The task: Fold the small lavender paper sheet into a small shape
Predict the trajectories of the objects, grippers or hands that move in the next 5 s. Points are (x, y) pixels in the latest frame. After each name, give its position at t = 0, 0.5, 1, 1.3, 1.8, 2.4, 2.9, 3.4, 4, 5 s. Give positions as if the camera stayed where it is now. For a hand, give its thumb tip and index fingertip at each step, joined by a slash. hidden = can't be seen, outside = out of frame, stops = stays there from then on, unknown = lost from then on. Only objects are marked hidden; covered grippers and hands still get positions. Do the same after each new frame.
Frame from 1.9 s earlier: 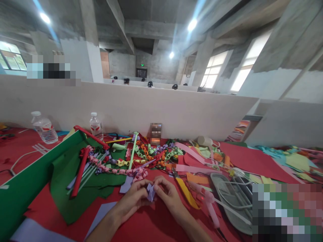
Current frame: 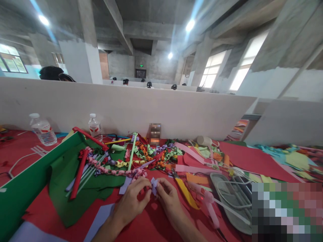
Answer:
small lavender folded paper: (154, 186) (154, 186) (152, 186) (150, 182) (151, 183) (150, 183) (150, 185) (150, 180) (150, 185) (151, 188)
left hand: (149, 190)/(153, 191) (152, 190)/(153, 187) (151, 184)/(152, 183) (151, 182)/(149, 181) (151, 183)/(150, 183) (149, 182)/(150, 183) (149, 183)/(149, 183) (149, 181)/(149, 180) (151, 185)/(152, 180) (151, 184)/(156, 183)
right hand: (156, 184)/(155, 185) (156, 184)/(155, 185) (155, 184)/(151, 179) (154, 184)/(154, 182) (156, 183)/(155, 186) (155, 184)/(154, 187) (153, 189)/(150, 186) (153, 185)/(151, 183) (157, 188)/(150, 186) (155, 191)/(152, 189)

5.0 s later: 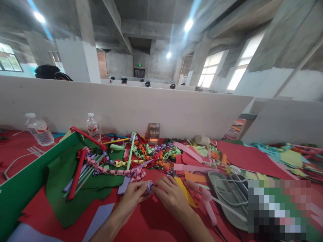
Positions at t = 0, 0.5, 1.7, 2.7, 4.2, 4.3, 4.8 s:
small lavender folded paper: (150, 187) (150, 192) (150, 187) (150, 190) (150, 193) (150, 193) (149, 196)
left hand: (150, 183)/(154, 182) (150, 187)/(152, 185) (151, 186)/(151, 183) (150, 186)/(149, 185) (150, 188)/(149, 190) (150, 189)/(149, 191) (150, 191)/(147, 195)
right hand: (154, 190)/(151, 188) (154, 191)/(150, 193) (154, 188)/(154, 189) (152, 188)/(151, 191) (153, 192)/(152, 195) stops

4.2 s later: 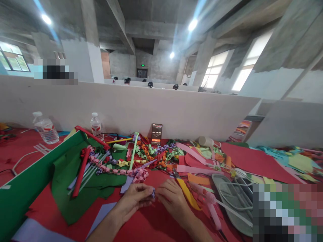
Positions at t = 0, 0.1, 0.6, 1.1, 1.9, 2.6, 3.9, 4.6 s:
small lavender folded paper: (153, 194) (153, 194) (153, 197) (152, 198) (150, 186) (152, 187) stops
left hand: (153, 189)/(152, 190) (153, 190)/(152, 192) (154, 191)/(150, 195) (153, 192)/(149, 196) (148, 183)/(149, 181) (152, 187)/(153, 183) stops
right hand: (156, 192)/(155, 196) (156, 193)/(155, 196) (156, 193)/(154, 197) (155, 194)/(153, 198) (156, 189)/(153, 184) (155, 188)/(154, 187) stops

